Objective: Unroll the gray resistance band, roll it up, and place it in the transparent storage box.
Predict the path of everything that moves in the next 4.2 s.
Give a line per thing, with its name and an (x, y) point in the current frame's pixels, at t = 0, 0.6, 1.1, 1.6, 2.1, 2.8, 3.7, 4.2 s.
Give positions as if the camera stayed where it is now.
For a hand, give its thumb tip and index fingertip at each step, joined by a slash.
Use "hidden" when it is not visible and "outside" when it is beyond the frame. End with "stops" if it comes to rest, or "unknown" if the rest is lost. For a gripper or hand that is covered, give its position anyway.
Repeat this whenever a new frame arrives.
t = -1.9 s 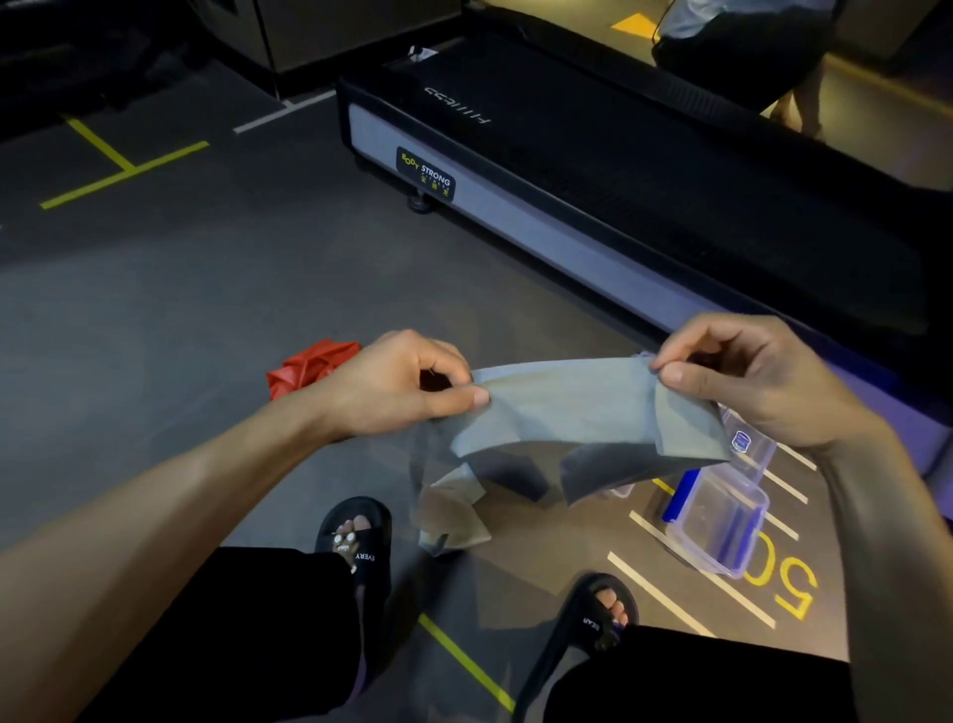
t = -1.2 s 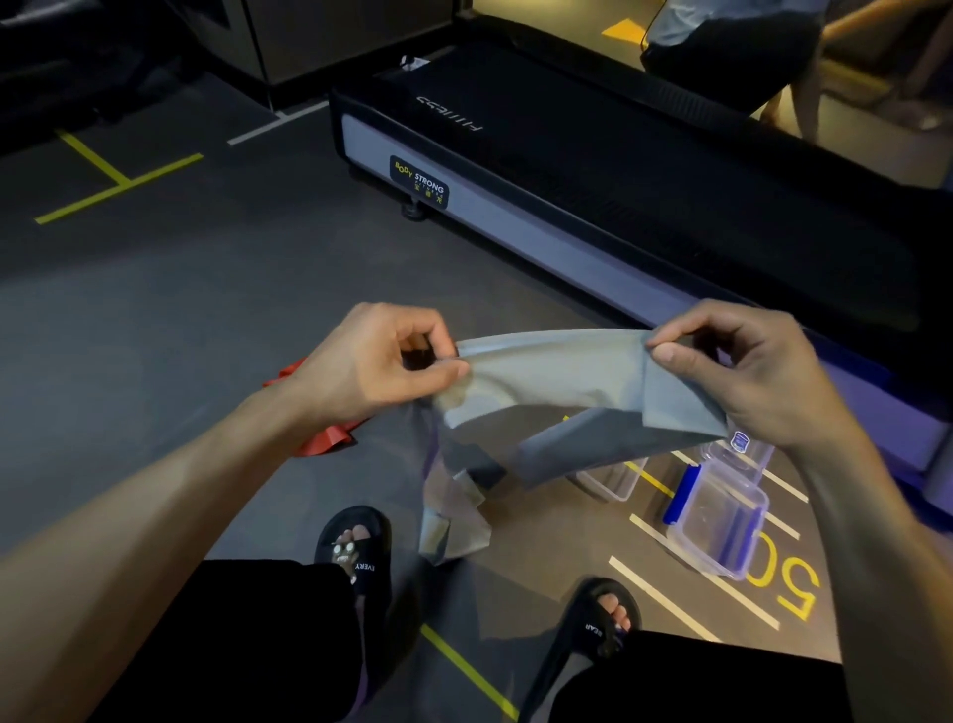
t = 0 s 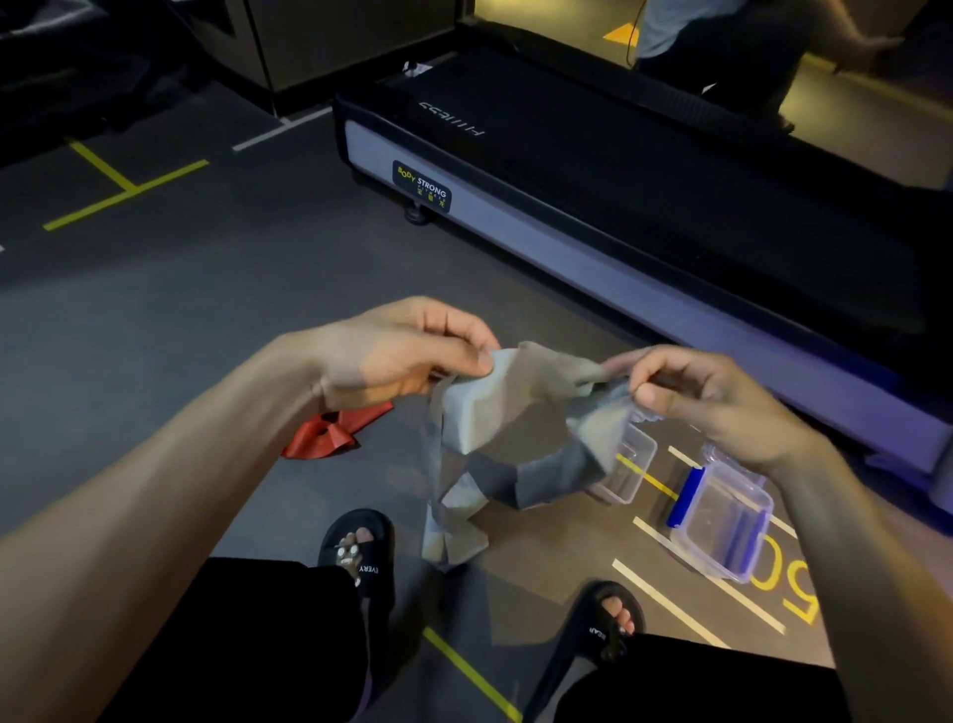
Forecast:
gray resistance band: (529, 380) (491, 445) (513, 443) (578, 403) (563, 408) (590, 391) (586, 381) (586, 373)
left hand: (487, 374)/(497, 379) (517, 389)/(525, 397) (522, 391)/(530, 383) (530, 388)/(530, 401) (523, 391)/(515, 381) (525, 394)/(516, 388) (519, 378)/(521, 383) (517, 376)/(516, 372)
right hand: (636, 397)/(629, 400) (540, 377)/(534, 375) (541, 380)/(539, 378) (615, 324)/(614, 320) (616, 337)/(612, 332) (618, 333)/(616, 327) (635, 328)/(631, 322) (637, 327)/(635, 320)

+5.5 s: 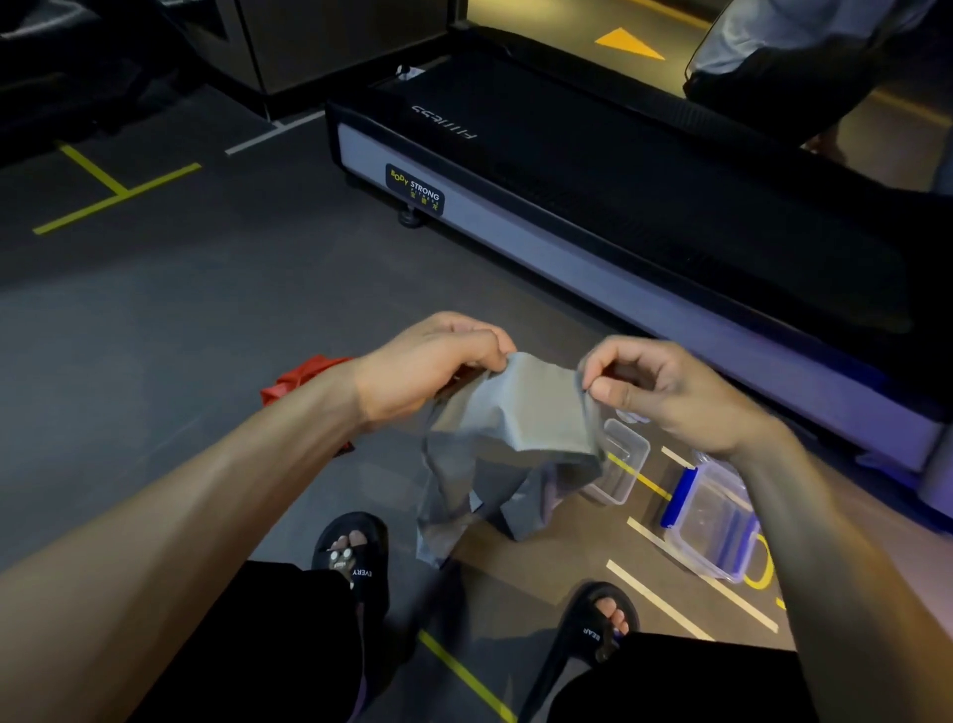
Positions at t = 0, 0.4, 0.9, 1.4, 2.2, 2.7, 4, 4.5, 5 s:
gray resistance band: (514, 425) (488, 456) (530, 454) (558, 428) (575, 435) (576, 403) (563, 371) (557, 369) (559, 394)
left hand: (500, 366)/(515, 380) (518, 393)/(502, 412) (520, 406)/(510, 413) (528, 383)/(533, 391) (513, 366)/(519, 375) (506, 397)/(514, 397) (451, 384)/(454, 381) (444, 379)/(451, 383) (457, 438)/(458, 392)
right hand: (586, 388)/(583, 388) (521, 396)/(519, 395) (520, 388)/(518, 391) (587, 337)/(587, 335) (602, 370)/(593, 370) (604, 357)/(596, 355) (628, 340)/(616, 338) (638, 327)/(631, 326) (628, 334)/(619, 331)

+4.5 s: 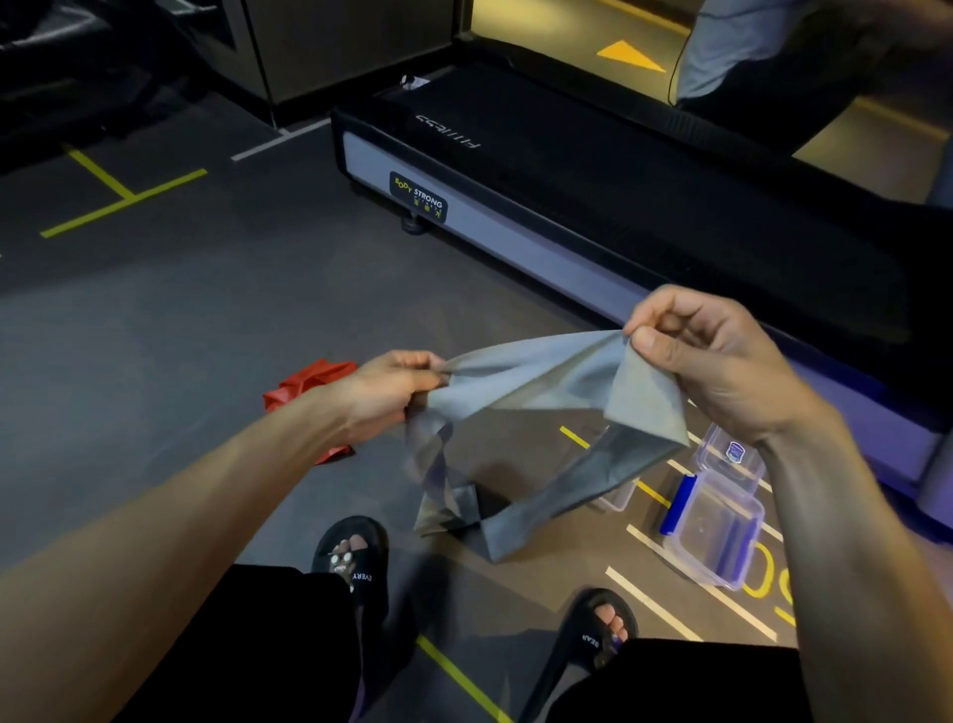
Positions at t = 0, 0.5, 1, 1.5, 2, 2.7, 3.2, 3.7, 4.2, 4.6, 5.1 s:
gray resistance band: (558, 376) (560, 400) (562, 446) (564, 443) (570, 409) (586, 403) (593, 400) (600, 435) (601, 386) (597, 383) (590, 390)
left hand: (446, 384)/(454, 389) (460, 443)/(460, 398) (501, 416)/(502, 407) (526, 419)/(513, 399) (495, 383)/(528, 390) (518, 393)/(512, 418) (508, 385)/(499, 407) (541, 449)/(540, 466) (504, 387)/(508, 405) (497, 371)/(507, 380) (487, 371)/(498, 369)
right hand: (637, 336)/(631, 334) (628, 343)/(619, 339) (598, 358)/(590, 358) (599, 354)/(587, 354) (604, 359)/(595, 360) (641, 339)/(639, 337) (641, 343)/(641, 337) (652, 333)/(638, 332) (683, 333)/(680, 331) (678, 341)/(686, 340) (672, 353)/(668, 352)

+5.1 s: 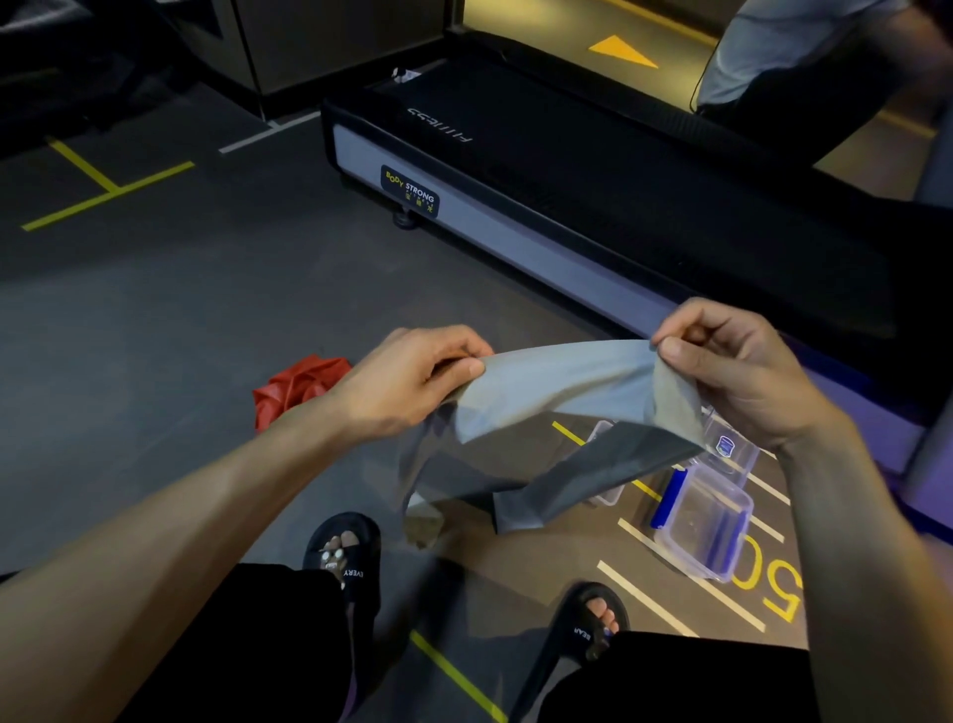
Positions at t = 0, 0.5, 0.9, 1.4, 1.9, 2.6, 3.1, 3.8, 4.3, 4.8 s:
gray resistance band: (581, 383) (575, 393) (575, 399) (572, 403) (500, 422) (472, 458) (528, 430) (542, 425) (562, 420) (549, 417)
left hand: (478, 364)/(489, 363) (491, 395)/(493, 387) (492, 400)/(494, 404) (487, 397)/(486, 403) (498, 395)/(488, 413) (505, 382)/(499, 389) (504, 425)/(489, 416) (498, 404)/(524, 406) (526, 410)/(524, 397) (528, 403)/(499, 394)
right hand: (662, 346)/(659, 344) (663, 355)/(656, 351) (653, 362)/(645, 361) (647, 368)/(638, 370) (622, 389)/(621, 394) (515, 391)/(512, 390) (568, 355)/(566, 355) (575, 339)/(567, 332) (574, 333)/(565, 327) (594, 334)/(585, 328)

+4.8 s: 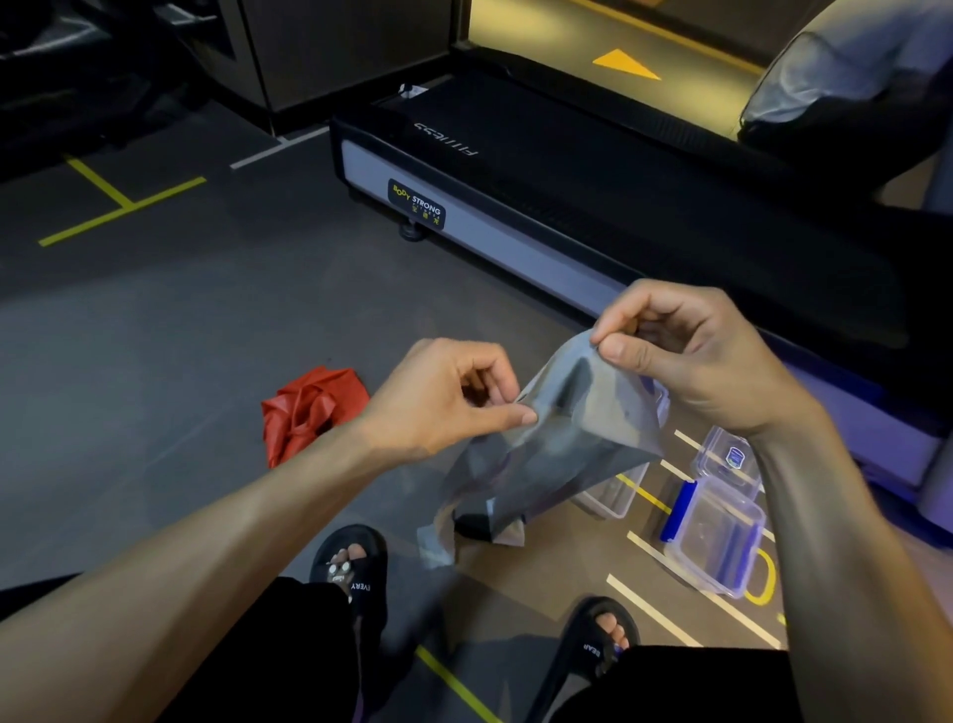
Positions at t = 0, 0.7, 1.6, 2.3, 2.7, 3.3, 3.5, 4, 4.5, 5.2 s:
gray resistance band: (558, 432) (554, 431) (550, 436) (550, 437) (554, 438) (555, 447) (549, 445) (558, 410) (562, 410) (562, 419)
left hand: (537, 418)/(508, 409) (519, 395)/(518, 395) (521, 403)/(500, 388) (527, 412)/(503, 387) (529, 405)/(517, 390) (529, 432)/(524, 406) (516, 409)/(507, 395) (471, 381)/(480, 381) (467, 386)/(471, 392) (463, 401)/(479, 409)
right hand: (603, 350)/(594, 343) (599, 356)/(592, 351) (587, 354)/(583, 351) (587, 358)/(581, 353) (588, 359)/(582, 353) (570, 377)/(566, 369) (559, 381)/(558, 372) (598, 377)/(601, 367) (624, 338)/(621, 328) (633, 299)/(626, 291)

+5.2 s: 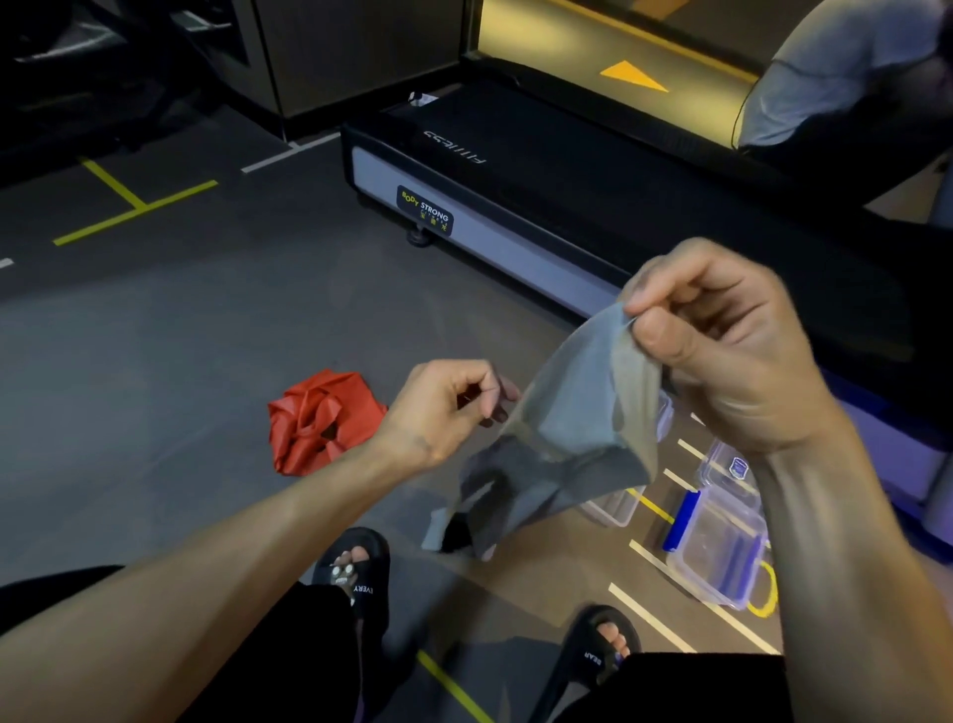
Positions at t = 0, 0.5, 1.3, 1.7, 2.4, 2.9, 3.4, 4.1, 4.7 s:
gray resistance band: (573, 425) (580, 427) (563, 427) (559, 426) (549, 442) (537, 440) (560, 424) stops
left hand: (471, 406)/(487, 414) (538, 414)/(542, 411) (550, 426)/(512, 464) (541, 405)/(524, 466) (479, 394)/(494, 396) (514, 453)/(518, 379) (487, 407)/(499, 409) (485, 410)/(495, 410) (489, 420)/(497, 414)
right hand: (645, 310)/(637, 301) (628, 309)/(620, 303) (609, 324)/(603, 314) (617, 322)/(614, 315) (628, 362)/(614, 358) (582, 364)/(583, 355) (640, 314)/(628, 310) (657, 303)/(649, 297) (667, 298)/(659, 291)

